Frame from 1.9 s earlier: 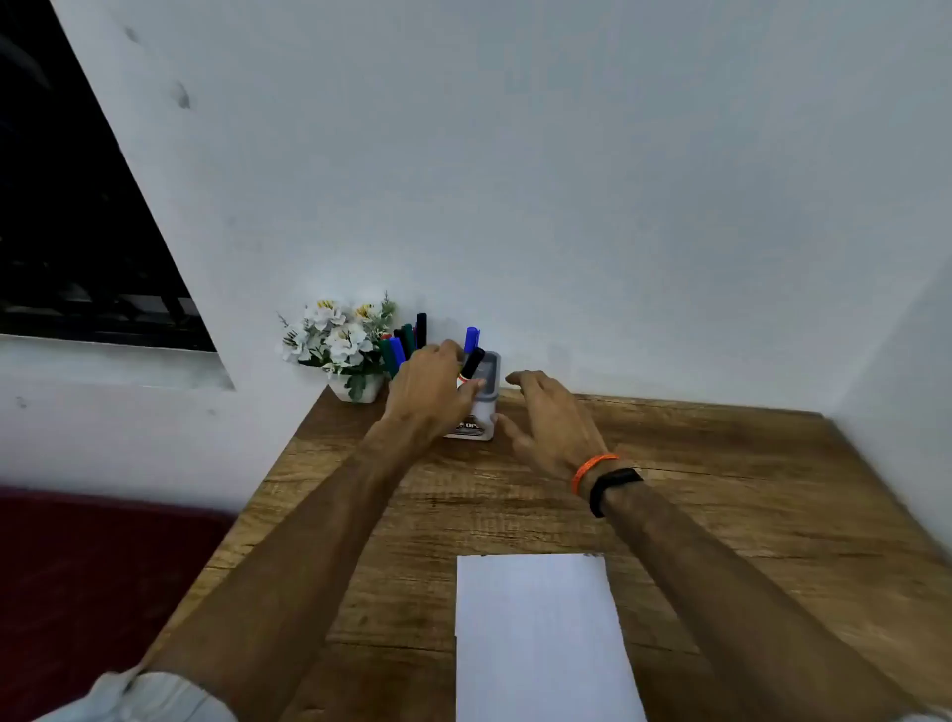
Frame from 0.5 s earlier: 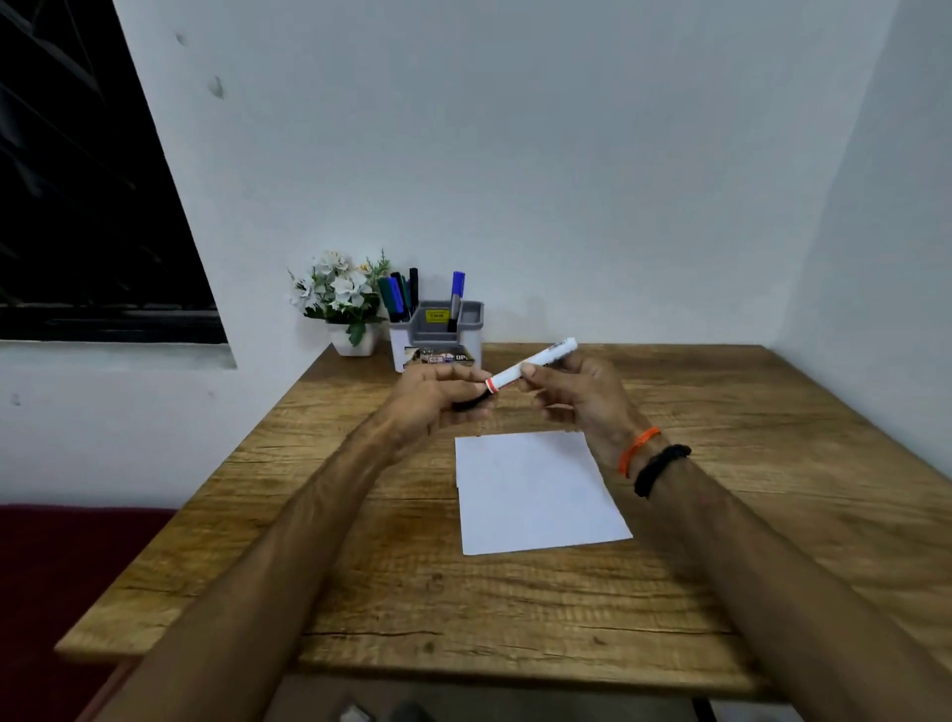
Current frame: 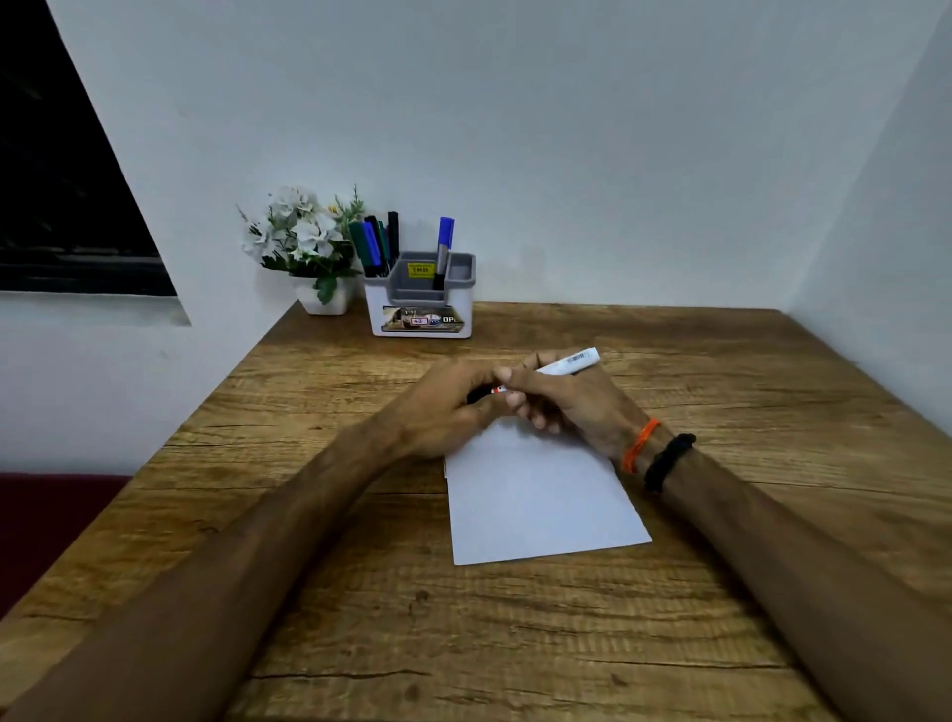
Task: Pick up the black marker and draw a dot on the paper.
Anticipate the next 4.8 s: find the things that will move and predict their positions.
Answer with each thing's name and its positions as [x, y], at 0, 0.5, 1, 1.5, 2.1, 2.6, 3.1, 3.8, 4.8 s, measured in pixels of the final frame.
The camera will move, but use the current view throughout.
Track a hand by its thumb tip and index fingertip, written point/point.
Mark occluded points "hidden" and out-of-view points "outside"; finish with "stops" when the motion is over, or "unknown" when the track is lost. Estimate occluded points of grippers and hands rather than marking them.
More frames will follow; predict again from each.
black marker with white barrel: [547, 372] [549, 368] [565, 365] [543, 369] [510, 420] [508, 445] [504, 453] [505, 448] [528, 402]
black marker cap: [479, 393] [480, 388] hidden hidden [419, 414] [418, 413] [419, 413] [419, 414] [415, 398]
left hand: [522, 393]/[530, 411] [522, 382]/[532, 403] [510, 446]/[500, 399] [485, 446]/[476, 407] [442, 450]/[472, 440] [457, 451]/[478, 433] [458, 452]/[480, 433] [460, 453]/[483, 430] [456, 436]/[480, 404]
right hand: [497, 368]/[516, 388] [504, 361]/[534, 377] [525, 350]/[541, 365] [517, 363]/[511, 368] [457, 436]/[451, 440] [453, 465]/[450, 466] [449, 474]/[447, 475] [455, 468]/[452, 471] [475, 413]/[473, 411]

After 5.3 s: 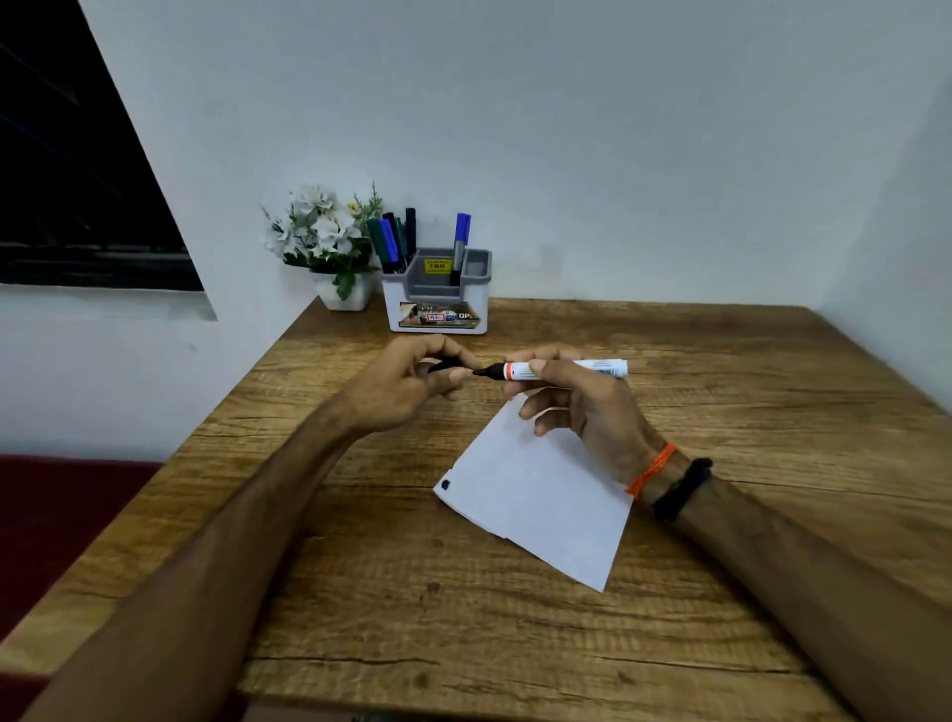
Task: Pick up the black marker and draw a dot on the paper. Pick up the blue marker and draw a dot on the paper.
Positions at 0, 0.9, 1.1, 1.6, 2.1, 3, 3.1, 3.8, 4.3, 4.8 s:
black marker with white barrel: [553, 369] [499, 374] [498, 374] [495, 377] [502, 352] [474, 215] [466, 212] [450, 262] stops
black marker cap: [445, 365] [461, 359] [462, 359] [464, 362] [494, 305] [488, 171] [480, 171] [457, 240] [462, 248] [462, 248]
blue marker with grey and black barrel: [458, 255] [458, 255] [458, 255] [458, 255] [458, 255] [458, 255] [458, 255] [458, 249] [457, 245] [490, 190]
blue marker cap: [463, 228] [463, 228] [463, 228] [463, 228] [463, 228] [463, 228] [463, 228] [458, 226] [455, 225] [511, 135]
left hand: [459, 374]/[473, 368] [453, 323]/[473, 353] [450, 316]/[476, 356] [456, 317]/[480, 357] [507, 303]/[461, 254] [463, 360]/[443, 345] stops
right hand: [534, 361]/[508, 361] [510, 369]/[506, 390] [509, 371]/[502, 387] [506, 375]/[494, 380] [493, 364]/[487, 254] [460, 210]/[487, 138] [453, 208]/[481, 138] [446, 255]/[448, 217] [462, 248]/[455, 210] [497, 155]/[513, 146]

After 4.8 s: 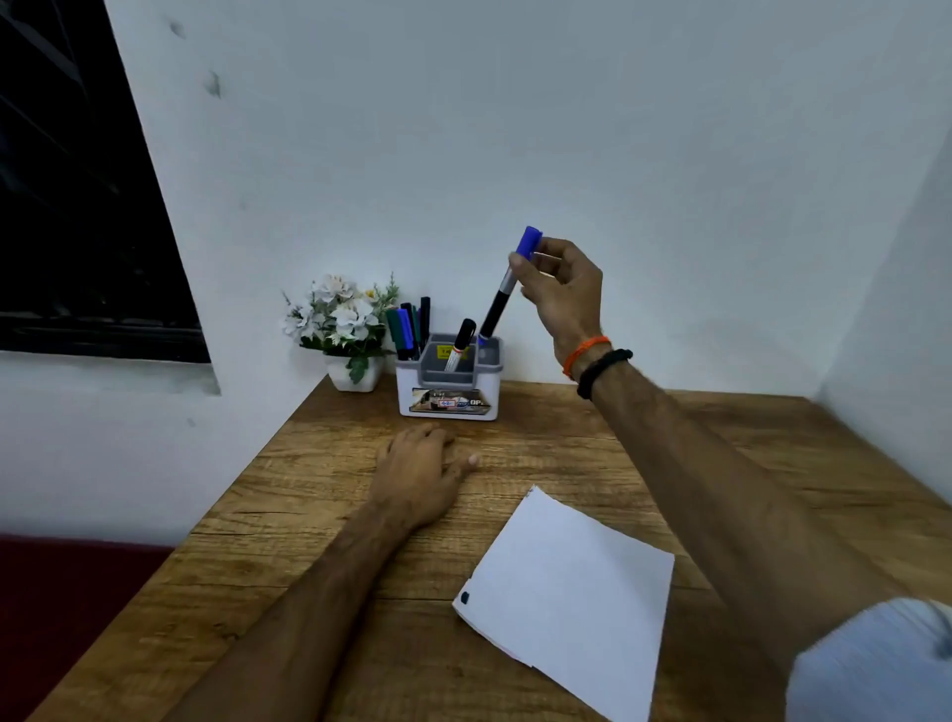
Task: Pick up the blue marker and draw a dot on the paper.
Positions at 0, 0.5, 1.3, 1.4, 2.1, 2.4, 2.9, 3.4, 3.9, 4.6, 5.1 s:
blue marker with grey and black barrel: [506, 287] [553, 484] [558, 460] [557, 463] [586, 456] [563, 493] [547, 528] stops
blue marker cap: [528, 243] [508, 436] [499, 478] [501, 483] [462, 487] [451, 512] stops
left hand: [476, 450]/[454, 432] [509, 426]/[504, 421] [541, 474]/[527, 489] [541, 477]/[531, 485] [523, 517]/[524, 487] [489, 557]/[501, 554] [487, 547]/[511, 534] stops
right hand: [515, 260]/[529, 251] [507, 463]/[526, 436] [539, 443]/[542, 471] [532, 449]/[542, 477] [563, 447]/[536, 451] [523, 496]/[503, 510] [497, 556]/[491, 553] stops

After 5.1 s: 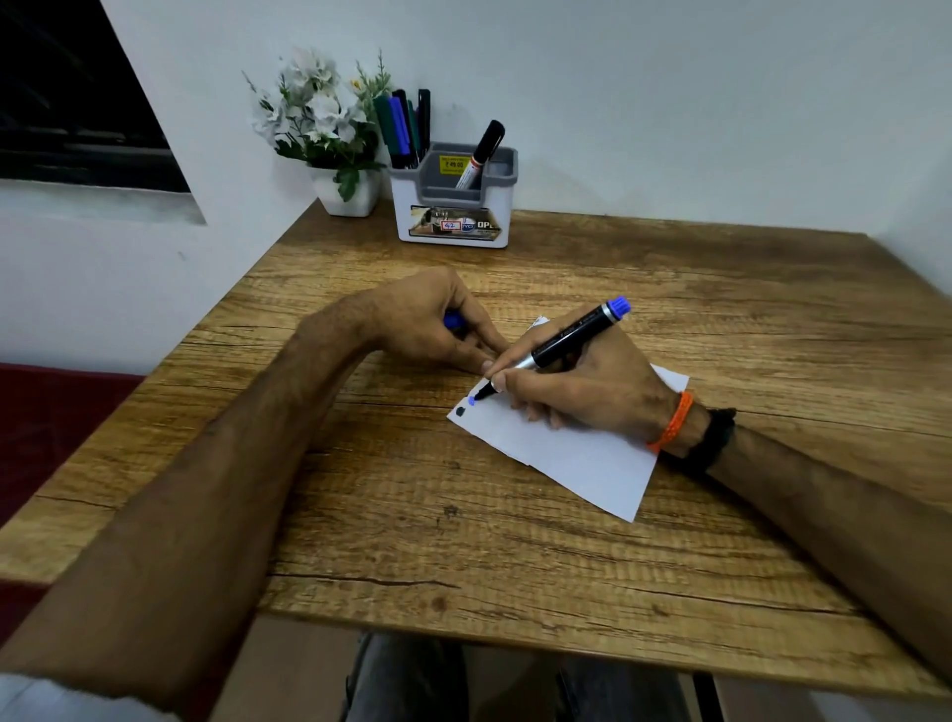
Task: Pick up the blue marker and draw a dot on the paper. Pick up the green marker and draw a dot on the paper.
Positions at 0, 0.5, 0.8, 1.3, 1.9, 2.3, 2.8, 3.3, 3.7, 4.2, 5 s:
blue marker with grey and black barrel: [552, 350] [602, 282] [596, 274] [578, 274] [540, 278] [537, 279] [540, 251] [514, 143] [482, 81] [478, 113] [484, 130]
blue marker cap: [454, 320] [459, 281] [480, 279] [486, 272] [482, 250] [482, 250] [517, 177] [523, 72] [496, 20] [484, 64] [490, 103]
left hand: [491, 368]/[515, 353] [494, 302]/[523, 284] [489, 300]/[492, 280] [498, 292]/[506, 272] [478, 206]/[496, 258] [475, 206]/[496, 254] [534, 233]/[487, 161] [455, 274]/[419, 244] [449, 275]/[421, 255] stops
right hand: [499, 374]/[495, 373] [574, 266]/[531, 280] [562, 264]/[551, 272] [560, 266]/[549, 272] [546, 273]/[545, 290] [539, 274]/[539, 287] [527, 256]/[536, 129] [503, 165]/[528, 28] [475, 103]/outside [474, 120]/[484, 41] [417, 115]/[424, 104]

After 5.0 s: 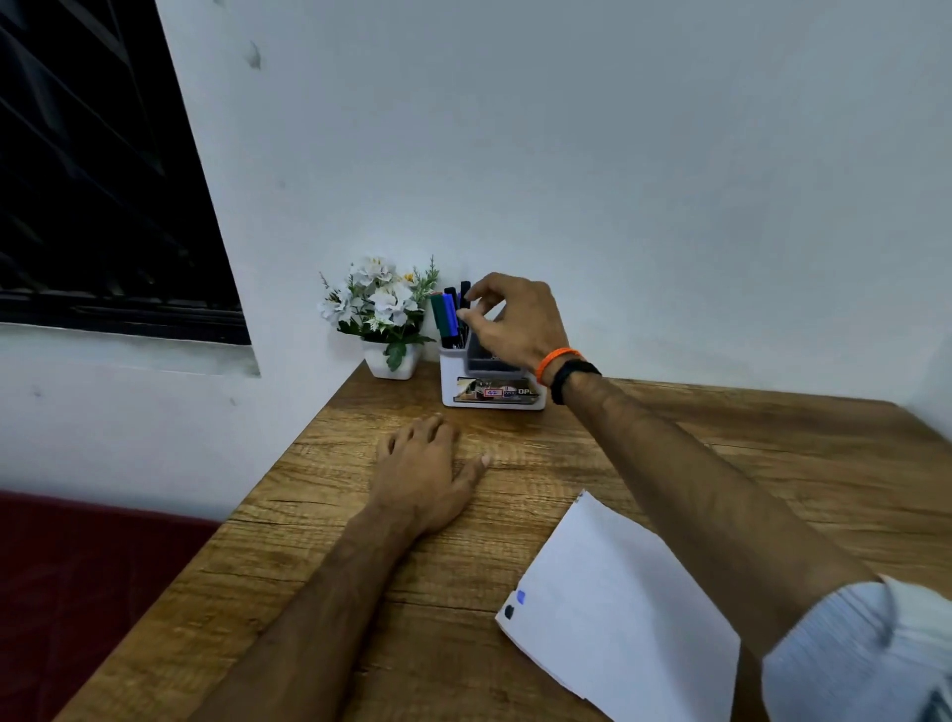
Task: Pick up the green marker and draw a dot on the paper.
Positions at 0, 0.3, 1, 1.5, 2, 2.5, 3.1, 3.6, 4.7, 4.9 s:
green marker with slim black barrel: [443, 327] [442, 324] [470, 268] [601, 477] [581, 457] [612, 478] [622, 477] [629, 485] [620, 538] [620, 541]
green marker cap: [439, 310] [437, 307] [482, 226] [538, 422] [550, 456] [548, 490] [554, 494] [554, 505] [510, 502] [510, 501]
left hand: [487, 451]/[459, 423] [487, 451]/[456, 423] [487, 449]/[459, 420] [544, 431]/[539, 383] [532, 446]/[532, 442] [576, 487]/[585, 509] [591, 486]/[605, 504] [616, 506]/[614, 498] [555, 545]/[565, 514] [554, 545]/[564, 514]
right hand: [464, 311]/[470, 301] [428, 320]/[446, 287] [475, 228]/[490, 217] [544, 419]/[546, 425] [605, 462]/[595, 453] [569, 470]/[575, 482] [578, 466]/[611, 497] [590, 473]/[615, 496] [553, 564]/[551, 572] [550, 564]/[549, 572]

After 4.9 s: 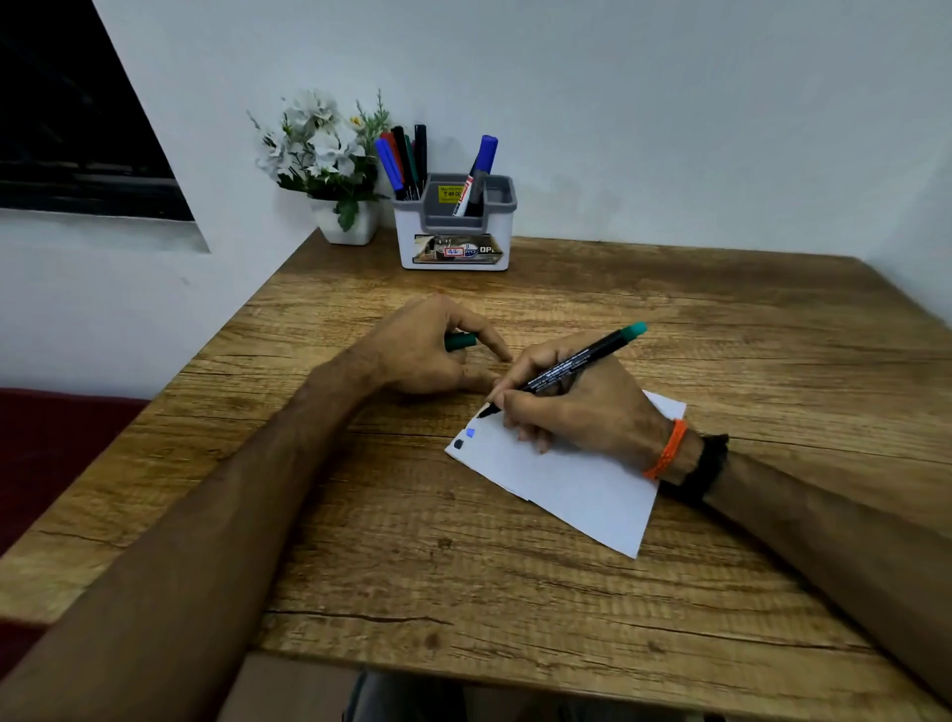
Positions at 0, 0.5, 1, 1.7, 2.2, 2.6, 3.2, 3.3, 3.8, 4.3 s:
green marker with slim black barrel: [565, 369] [563, 371] [565, 370] [565, 370] [581, 353] [605, 315] [591, 309] [584, 309] [534, 305] [532, 302]
green marker cap: [461, 341] [462, 341] [461, 341] [461, 341] [460, 341] [462, 303] [478, 314] [480, 316] [472, 292] [484, 284]
left hand: [505, 382]/[516, 354] [505, 382]/[518, 355] [507, 382]/[518, 356] [505, 382]/[514, 354] [505, 382]/[514, 356] [479, 311]/[483, 301] [493, 322]/[503, 315] [496, 322]/[507, 315] [497, 292]/[494, 296] [496, 272]/[490, 294]
right hand: [498, 394]/[497, 401] [494, 396]/[497, 402] [497, 397]/[497, 400] [498, 400]/[499, 404] [512, 372]/[507, 378] [559, 309]/[524, 319] [549, 304]/[547, 305] [539, 305]/[544, 307] [546, 308]/[540, 304] [537, 300]/[542, 311]

